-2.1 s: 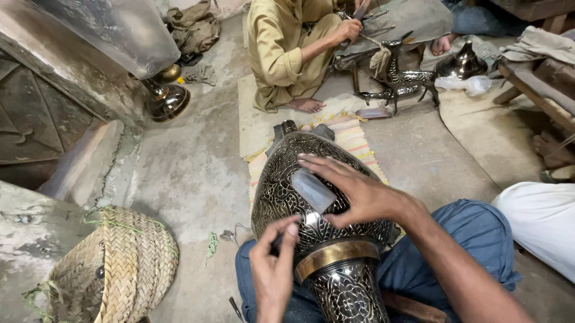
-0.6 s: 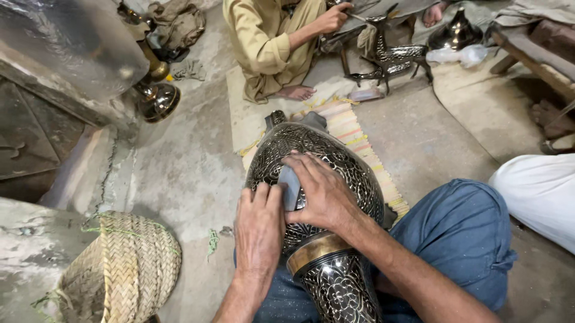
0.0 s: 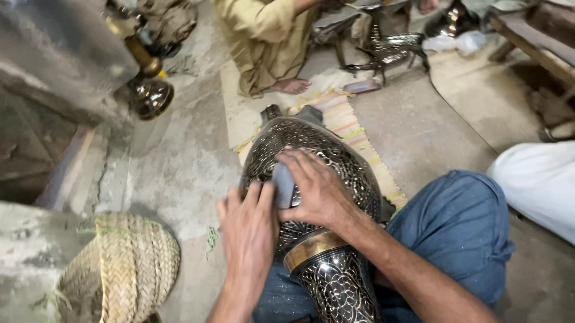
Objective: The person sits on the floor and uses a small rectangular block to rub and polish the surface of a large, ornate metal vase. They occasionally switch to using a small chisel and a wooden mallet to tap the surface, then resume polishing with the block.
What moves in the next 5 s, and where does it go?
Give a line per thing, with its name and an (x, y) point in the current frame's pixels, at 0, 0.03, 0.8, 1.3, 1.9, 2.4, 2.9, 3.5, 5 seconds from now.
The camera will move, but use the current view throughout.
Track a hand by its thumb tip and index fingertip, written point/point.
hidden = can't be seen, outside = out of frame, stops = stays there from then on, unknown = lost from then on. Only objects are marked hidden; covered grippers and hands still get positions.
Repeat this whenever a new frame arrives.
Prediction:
left hand: (268, 203)/(271, 185) (267, 203)/(270, 186) (268, 207)/(270, 187) (269, 201)/(270, 180) (270, 199)/(272, 176) (275, 197)/(277, 180) (275, 217)/(282, 196) (272, 199)/(276, 179) (272, 199)/(272, 178)
right hand: (276, 216)/(281, 155) (275, 216)/(280, 155) (278, 219)/(279, 158) (278, 215)/(279, 156) (279, 219)/(278, 144) (281, 217)/(283, 138) (290, 208)/(285, 139) (284, 213)/(282, 135) (280, 219)/(279, 139)

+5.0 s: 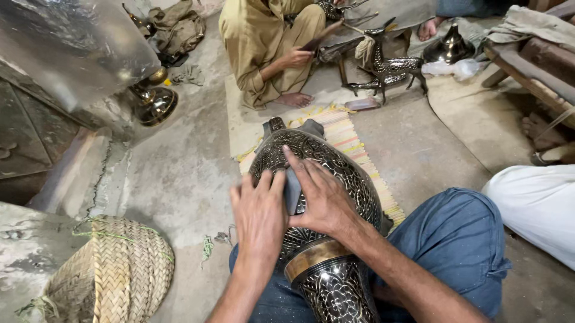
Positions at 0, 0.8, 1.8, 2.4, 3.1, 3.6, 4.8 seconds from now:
left hand: (278, 203)/(279, 183) (276, 202)/(278, 181) (276, 214)/(282, 194) (276, 206)/(282, 186) (277, 200)/(279, 181) (272, 211)/(277, 186) (248, 289)/(242, 282)
right hand: (284, 224)/(288, 146) (283, 217)/(287, 141) (285, 216)/(286, 145) (285, 216)/(291, 141) (281, 217)/(287, 140) (283, 218)/(289, 143) outside

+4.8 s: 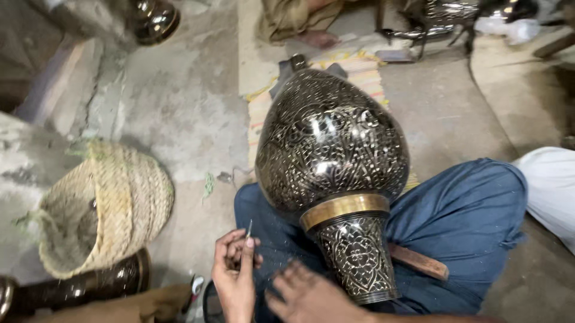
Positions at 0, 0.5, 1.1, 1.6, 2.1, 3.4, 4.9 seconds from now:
small metal chisel: (249, 231) (263, 230) (281, 191) (282, 165) (283, 147) (276, 148) (277, 150)
wooden mallet stick: (413, 260) (424, 247) (435, 233) (471, 141) (349, 107) (303, 69) (304, 38)
left hand: (250, 243)/(244, 236) (270, 234)/(268, 223) (286, 194)/(273, 172) (291, 167)/(275, 154) (295, 153)/(278, 137) (286, 155)/(274, 145) (289, 153)/(271, 140)
right hand: (286, 313)/(274, 294) (378, 263)/(378, 242) (455, 249)/(460, 227) (439, 162)/(454, 143) (367, 126)/(352, 91) (312, 84)/(293, 54) (321, 89)/(315, 59)

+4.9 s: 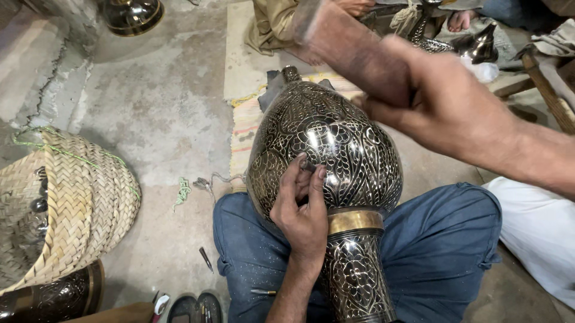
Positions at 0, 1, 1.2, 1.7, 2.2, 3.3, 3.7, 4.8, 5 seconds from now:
small metal chisel: (307, 168) hidden hidden (340, 187) hidden (337, 188) (338, 188) (341, 186) (344, 186)
wooden mallet stick: (377, 67) (408, 117) (408, 135) (417, 179) (425, 171) (423, 172) (408, 181) (416, 179) (415, 181)
left hand: (319, 173)/(303, 157) (317, 176)/(305, 163) (316, 180)/(303, 163) (334, 198)/(339, 176) (329, 199)/(332, 182) (326, 198)/(331, 181) (328, 198)/(332, 179) (326, 197)/(334, 175) (328, 196)/(338, 173)
right hand: (373, 119)/(374, 88) (391, 135)/(382, 105) (397, 147)/(391, 116) (407, 192)/(408, 156) (411, 180)/(414, 152) (406, 178)/(416, 157) (409, 186)/(413, 163) (399, 193)/(413, 166) (401, 193)/(412, 168)

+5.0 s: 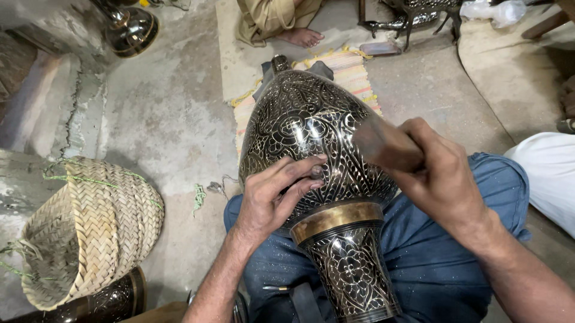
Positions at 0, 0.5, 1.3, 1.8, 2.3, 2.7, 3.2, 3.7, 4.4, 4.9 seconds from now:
small metal chisel: hidden hidden hidden hidden hidden hidden (227, 178) outside stops
small metal chisel with brass-colored band: (276, 288) (276, 288) (276, 288) (276, 288) (276, 288) (276, 288) (276, 288) (276, 288) (265, 259) (255, 231)
wooden mallet stick: (400, 149) (395, 161) (400, 157) (389, 163) (388, 164) (408, 153) (529, 169) (541, 214) (416, 195) (404, 202)
left hand: (310, 182)/(313, 157) (312, 181)/(319, 154) (313, 183)/(319, 155) (311, 183)/(315, 160) (308, 184)/(314, 167) (310, 189)/(313, 166) (246, 175)/(241, 175) (285, 223)/(284, 217) (267, 280)/(265, 266) (259, 229)/(248, 209)
right hand: (389, 165)/(393, 136) (390, 170)/(400, 133) (391, 153)/(402, 141) (389, 157)/(393, 138) (393, 165)/(391, 140) (383, 162)/(395, 137) (498, 184)/(501, 190) (517, 200)/(519, 222) (404, 210)/(415, 178) (393, 215)/(400, 190)

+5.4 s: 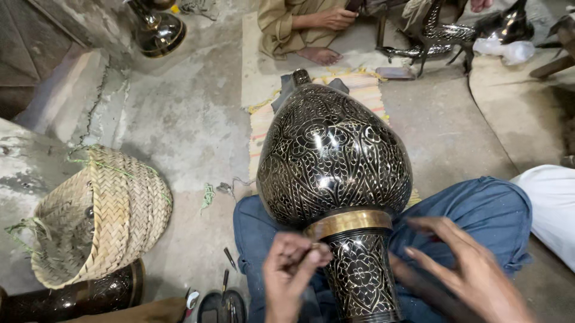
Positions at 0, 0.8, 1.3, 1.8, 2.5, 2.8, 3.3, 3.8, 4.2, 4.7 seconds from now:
gray rectangular stone block: (347, 270) (347, 270) (347, 270) (347, 270) (347, 270) (347, 270) (330, 224) (314, 181) (357, 148) (382, 146)
small metal chisel with brass-colored band: (305, 246) (348, 217) (348, 219) (347, 221) (314, 241) (311, 228) (305, 204) (298, 175) (312, 139) hidden
wooden mallet stick: (422, 285) (450, 246) stops
left hand: (314, 250)/(309, 242) (352, 221)/(348, 210) (349, 219)/(352, 209) (345, 218)/(350, 209) (318, 236)/(317, 231) (317, 280)/(310, 272) (319, 280)/(308, 259) (319, 187)/(292, 156) (334, 143)/(308, 120) (314, 169)/(316, 158)
right hand: (412, 254)/(414, 221) (362, 213)/(356, 205) (362, 212)/(356, 204) (361, 212)/(355, 205) (369, 215)/(366, 198) (377, 206)/(377, 186) (377, 216)/(377, 194) (340, 222)/(357, 166) (329, 190)/(347, 113) (325, 185)/(346, 121)

